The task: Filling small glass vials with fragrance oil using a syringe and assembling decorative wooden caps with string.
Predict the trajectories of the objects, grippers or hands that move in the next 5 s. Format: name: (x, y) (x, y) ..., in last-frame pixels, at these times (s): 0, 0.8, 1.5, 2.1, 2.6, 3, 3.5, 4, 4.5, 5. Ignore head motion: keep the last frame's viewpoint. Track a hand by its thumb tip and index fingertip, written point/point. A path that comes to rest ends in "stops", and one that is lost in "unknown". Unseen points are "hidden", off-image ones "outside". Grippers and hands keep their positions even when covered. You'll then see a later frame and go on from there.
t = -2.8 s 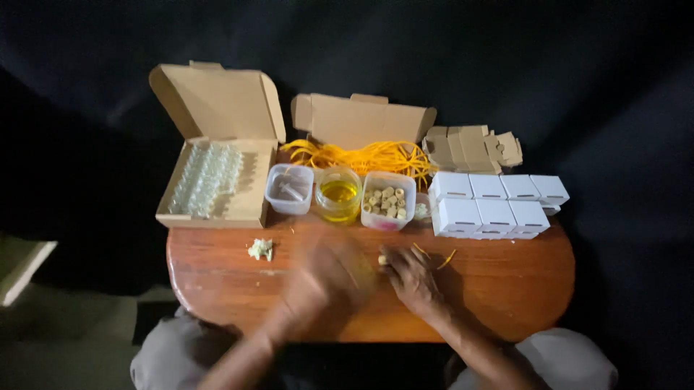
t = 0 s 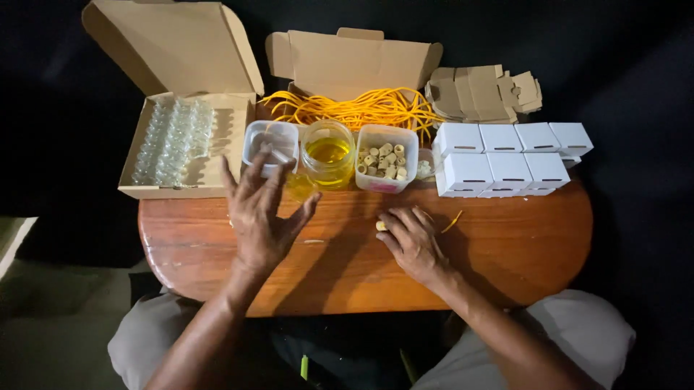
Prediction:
small glass vial of yellow oil: (300, 186) (325, 214) (326, 209) (360, 234) (374, 250) stops
wooden cap with orange string: (382, 225) (380, 229) (382, 227) (387, 226) (390, 242) (388, 246) stops
left hand: (327, 226)/(314, 195) (315, 205)/(300, 179) (330, 218)/(335, 207) (378, 252)/(371, 221) (385, 260)/(386, 241) (383, 263)/(381, 242) (384, 261)/(382, 233) (385, 262)/(382, 229) stops
right hand: (376, 236)/(379, 218) (375, 238)/(378, 220) (377, 237)/(379, 219) (388, 231)/(383, 220) (394, 243)/(388, 236) (390, 247)/(383, 240) (386, 256)/(386, 236) (386, 262)/(381, 233) (387, 257)/(384, 239) (388, 252)/(387, 247)

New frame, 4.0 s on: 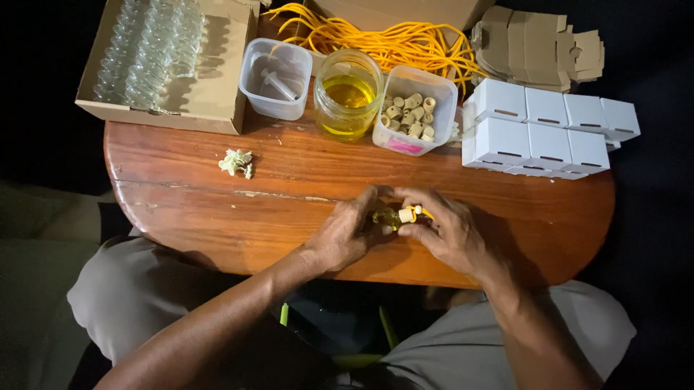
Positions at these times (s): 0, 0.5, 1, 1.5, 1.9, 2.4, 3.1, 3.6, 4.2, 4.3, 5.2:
small glass vial of yellow oil: (386, 218) (386, 218) (386, 220) (388, 221) (388, 221) (385, 212) (388, 229) (383, 227) (378, 225) (372, 217) (349, 156)
wooden cap with orange string: (407, 216) (407, 217) (404, 217) (406, 215) (405, 219) (404, 209) (410, 226) (404, 227) (390, 213) (382, 205) (359, 148)
left hand: (400, 231)/(400, 193) (395, 231)/(399, 189) (395, 233)/(400, 191) (395, 241)/(403, 185) (404, 235)/(403, 188) (397, 232)/(403, 190) (415, 230)/(418, 225) (413, 226)/(417, 225) (397, 226)/(401, 208) (390, 219)/(393, 196) (367, 163)/(358, 140)
right hand: (398, 230)/(398, 197) (400, 225)/(399, 205) (402, 220)/(400, 213) (403, 219)/(403, 220) (401, 220)/(398, 211) (421, 212)/(417, 206) (437, 215)/(426, 207) (423, 217)/(416, 204) (440, 194)/(432, 190) (450, 189)/(442, 191) (520, 102)/(518, 85)

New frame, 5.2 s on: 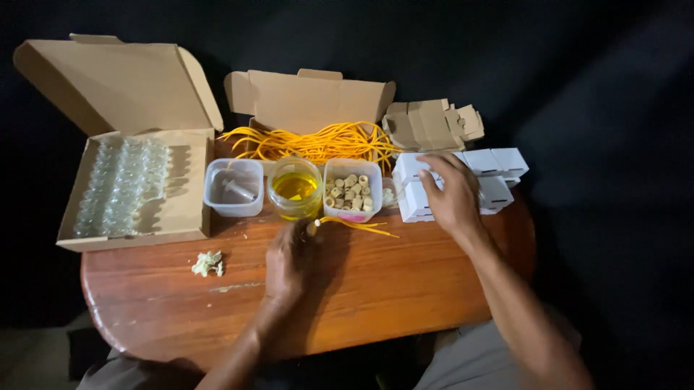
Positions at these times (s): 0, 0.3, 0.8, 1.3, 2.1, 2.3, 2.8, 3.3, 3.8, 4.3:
flat white and brown box blank: (429, 125) (429, 125) (432, 115) (377, 286) (342, 282) (343, 286) (350, 321) (328, 297) (331, 308) (327, 304)
left hand: (322, 237)/(311, 221) (323, 238)/(309, 225) (307, 279)/(302, 241) (360, 305)/(364, 297) (339, 369)/(335, 310) (328, 357)/(339, 316) (295, 336)/(292, 342) (293, 309)/(279, 276) (285, 312)/(290, 298) (328, 369)/(312, 296)
right hand: (423, 170)/(418, 159) (388, 135)/(393, 118) (434, 113)/(430, 115) (354, 372)/(358, 360) (337, 363)/(343, 290) (357, 354)/(371, 287) (360, 345)/(374, 316) (340, 369)/(340, 285) (349, 363)/(346, 312) (318, 366)/(315, 289)

